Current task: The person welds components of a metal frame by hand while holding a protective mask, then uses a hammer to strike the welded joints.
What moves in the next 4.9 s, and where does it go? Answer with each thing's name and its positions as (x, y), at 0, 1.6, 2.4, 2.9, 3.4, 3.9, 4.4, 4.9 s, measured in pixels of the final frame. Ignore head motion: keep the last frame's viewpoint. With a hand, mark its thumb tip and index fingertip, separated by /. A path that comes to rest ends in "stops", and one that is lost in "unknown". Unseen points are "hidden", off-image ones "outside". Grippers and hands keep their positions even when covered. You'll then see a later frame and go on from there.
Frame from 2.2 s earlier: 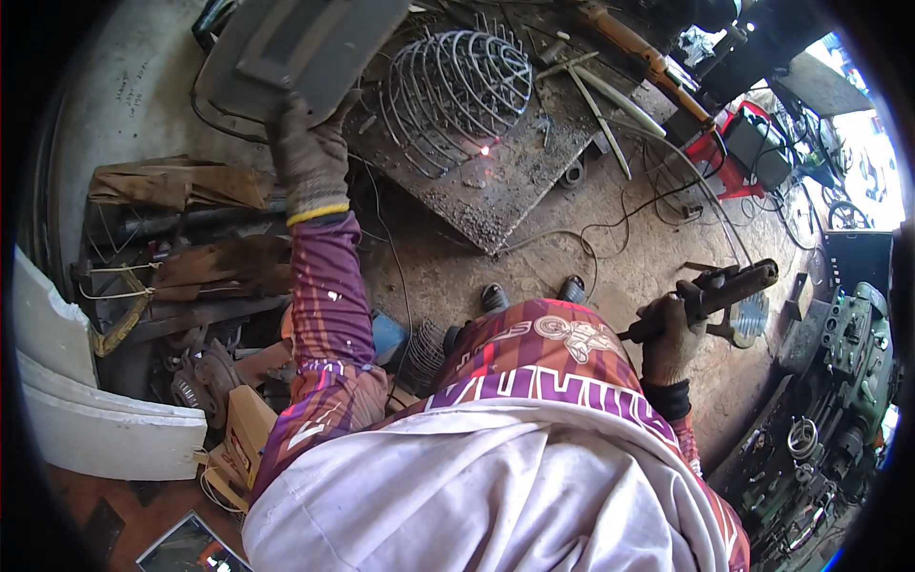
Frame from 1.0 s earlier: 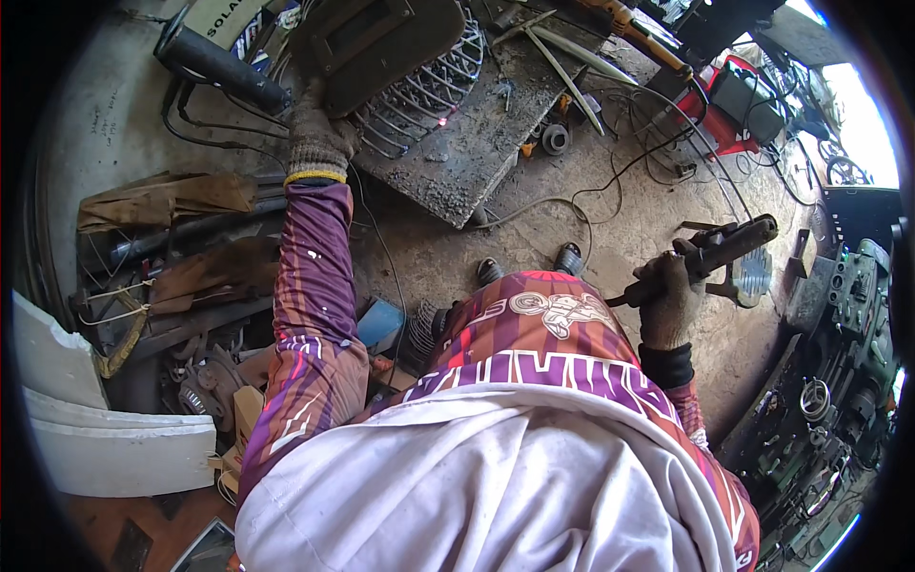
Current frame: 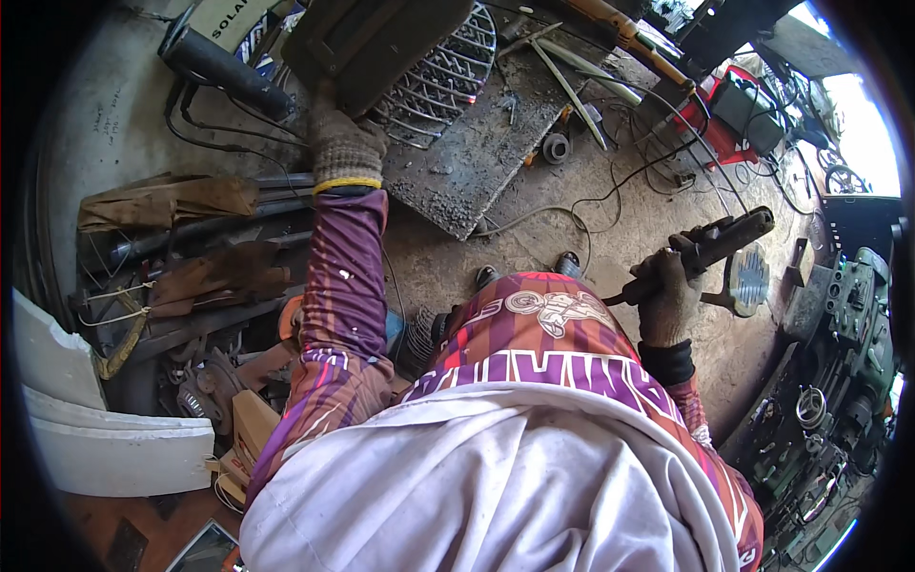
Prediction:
handheld welding mask: (372, 36) (306, 162) (457, 137) (454, 159) (252, 152) (445, 155) (448, 157) (370, 150)
welding electrode holder with rod: (715, 245) (658, 195) (657, 212) stops
left hand: (321, 80)/(341, 84) (244, 267)/(259, 228) (326, 217)/(327, 190) (344, 233)/(331, 203) (200, 247)/(206, 221) (312, 238)/(299, 205) (332, 241)/(315, 205) (259, 240)/(272, 195)
right hand: (671, 249)/(672, 237) (610, 228)/(615, 207) (597, 242)/(604, 220) stops

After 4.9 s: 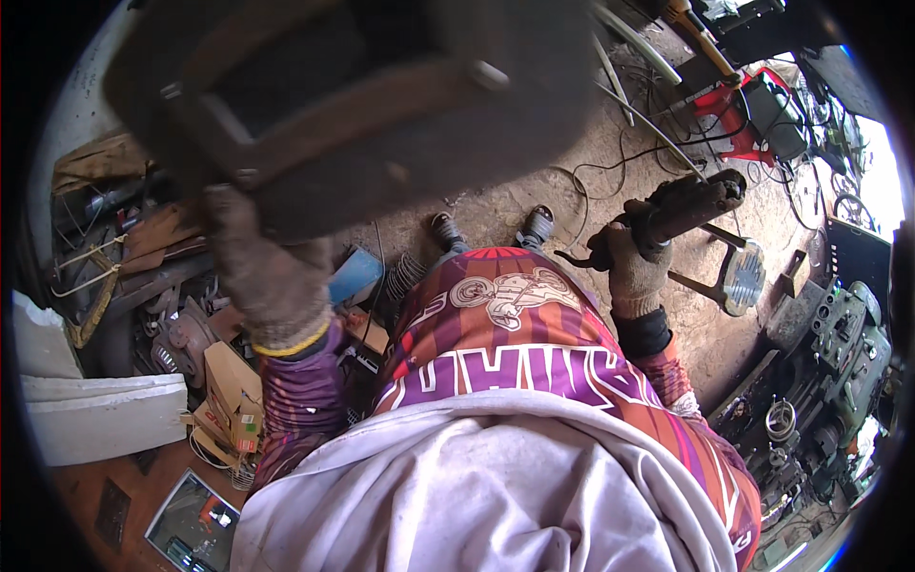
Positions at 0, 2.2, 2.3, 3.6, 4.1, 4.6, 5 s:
handheld welding mask: (350, 93) (369, 96) (301, 92) (367, 91) (339, 88) (248, 99) (272, 99)
welding electrode holder with rod: (686, 209) (691, 219) (685, 215) (667, 229) (689, 233) (661, 257) (636, 266)
left hand: (207, 210)/(228, 149) (307, 212)/(264, 178) (171, 249)/(191, 188) (226, 205)/(225, 172) (195, 219)/(218, 164) (153, 213)/(168, 181) (167, 211)/(183, 178)
right hand: (612, 227)/(625, 206) (618, 231)/(629, 207) (612, 231)/(624, 207) (607, 225)/(623, 209) (620, 233)/(636, 211) (600, 250)/(612, 226) (645, 231)/(626, 224)

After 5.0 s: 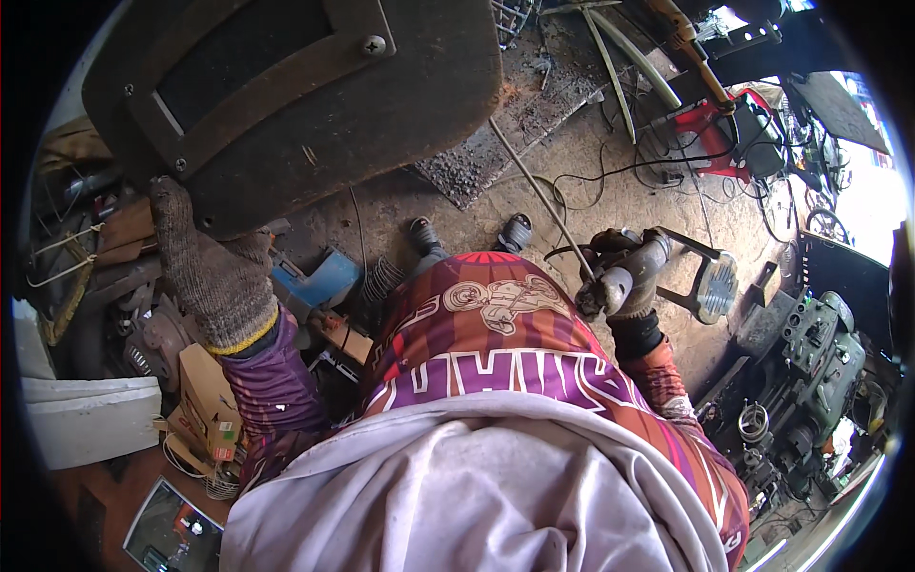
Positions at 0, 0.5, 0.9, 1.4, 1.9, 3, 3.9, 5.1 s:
handheld welding mask: (286, 83) (330, 80) (450, 116) (448, 110) (428, 111) (226, 96) (472, 125) (403, 113)
welding electrode holder with rod: (626, 276) (623, 274) (623, 270) (624, 274) (635, 264) (654, 234) (654, 229) (663, 239)
left hand: (160, 195)/(179, 160) (167, 194)/(187, 149) (259, 220)/(240, 172) (278, 218)/(230, 177) (312, 238)/(254, 190) (125, 213)/(142, 184) (262, 221)/(266, 166) (248, 222)/(222, 182)
right hand: (636, 243)/(618, 236) (591, 257)/(600, 235) (614, 246)/(605, 238) (584, 263)/(587, 259) (587, 250)/(604, 249) (592, 242)/(608, 219) (586, 240)/(600, 217) (602, 245)/(617, 218)

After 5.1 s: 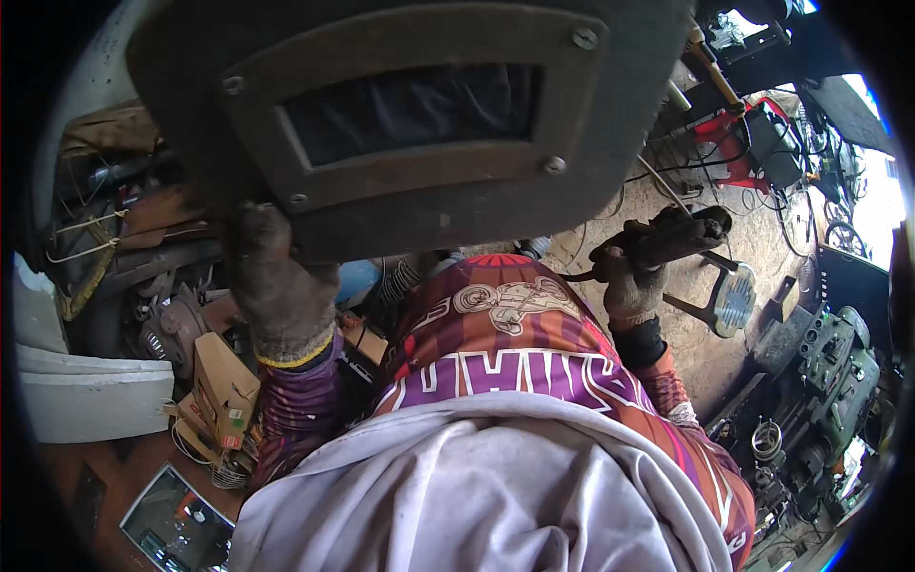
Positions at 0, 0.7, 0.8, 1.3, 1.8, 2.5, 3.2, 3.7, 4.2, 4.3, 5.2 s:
handheld welding mask: (412, 114) (389, 103) (444, 119) (464, 122) (462, 127) (208, 98) (312, 88) (464, 121) (461, 122) (460, 123) (383, 100)
welding electrode holder with rod: (672, 242) (655, 225) (657, 224) (659, 227) (660, 224) (672, 224) (658, 212) (664, 210) (664, 209) (664, 208) (678, 233)
left hand: (266, 210)/(244, 174) (235, 212)/(237, 165) (262, 214)/(261, 166) (292, 217)/(274, 176) (338, 224)/(300, 187) (130, 231)/(139, 203) (180, 200)/(200, 164) (276, 219)/(273, 166) (282, 214)/(274, 169) (283, 204)/(272, 170) (207, 252)/(222, 185)
right hand: (611, 247)/(627, 221) (593, 237)/(614, 215) (595, 240)/(614, 216) (609, 240)/(615, 227) (594, 242)/(614, 218) (609, 241)/(618, 221) (601, 234)/(609, 212) (603, 231)/(612, 210) (603, 232)/(612, 212) (601, 230)/(614, 213) (620, 240)/(626, 217)

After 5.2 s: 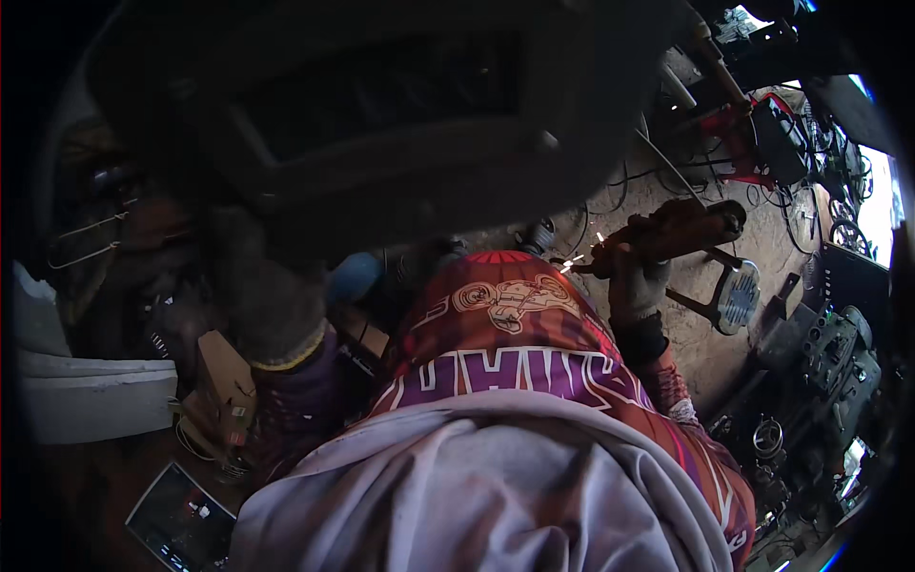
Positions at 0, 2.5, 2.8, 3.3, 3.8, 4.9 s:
handheld welding mask: (379, 103) (305, 91) (218, 106) (239, 97) (245, 100) (219, 74)
welding electrode holder with rod: (683, 236) (686, 243) (680, 235) (667, 227) (655, 215) (700, 227)
left hand: (204, 266)/(216, 196) (184, 234)/(196, 179) (132, 230)/(149, 203) (144, 218)/(159, 199) (148, 221)/(164, 190) (158, 180)/(172, 152)
right hand: (625, 242)/(631, 218) (624, 240)/(638, 220) (619, 240)/(633, 219) (610, 241)/(622, 218) (597, 240)/(609, 216) (640, 241)/(651, 217)

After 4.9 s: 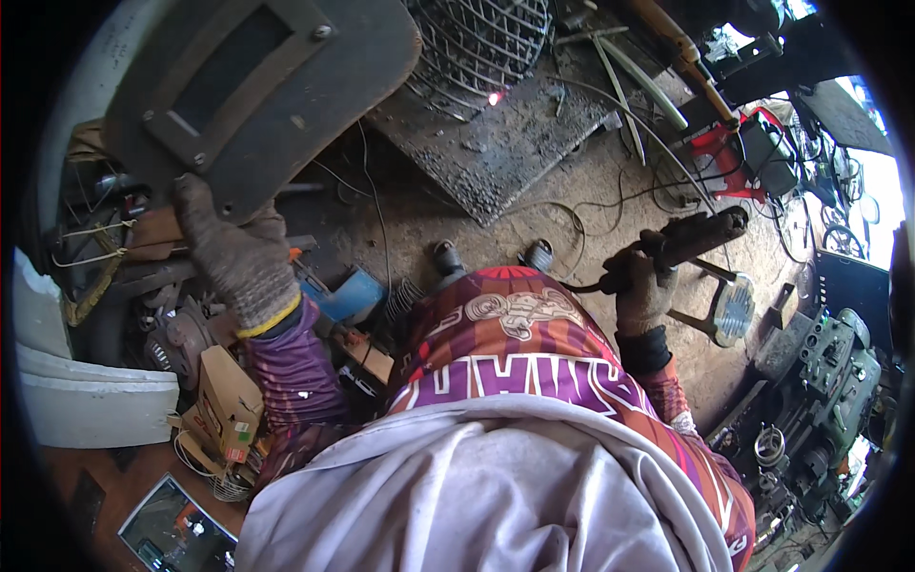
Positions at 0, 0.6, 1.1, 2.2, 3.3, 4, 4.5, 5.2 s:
handheld welding mask: (254, 89) outside (315, 11) outside stops
welding electrode holder with rod: (689, 240) (694, 259) (714, 257) (716, 276) (725, 275) (839, 229) (855, 121) (763, 41)
domed metal wire frame: (476, 50) (476, 50) (476, 50) (447, 36) (458, 0) outside (418, 4) (521, 17)
left hand: (180, 187)/(192, 162) (281, 32)/(281, 43) (301, 54)/(296, 70) (362, 10)/(383, 10) outside outside (328, 19)/(363, 6) (433, 24)/(443, 7)
right hand: (633, 256)/(643, 233) (655, 262)/(658, 246) (676, 258)/(676, 244) (688, 274)/(684, 258) (698, 269)/(697, 255) (839, 238)/(828, 224) unknown

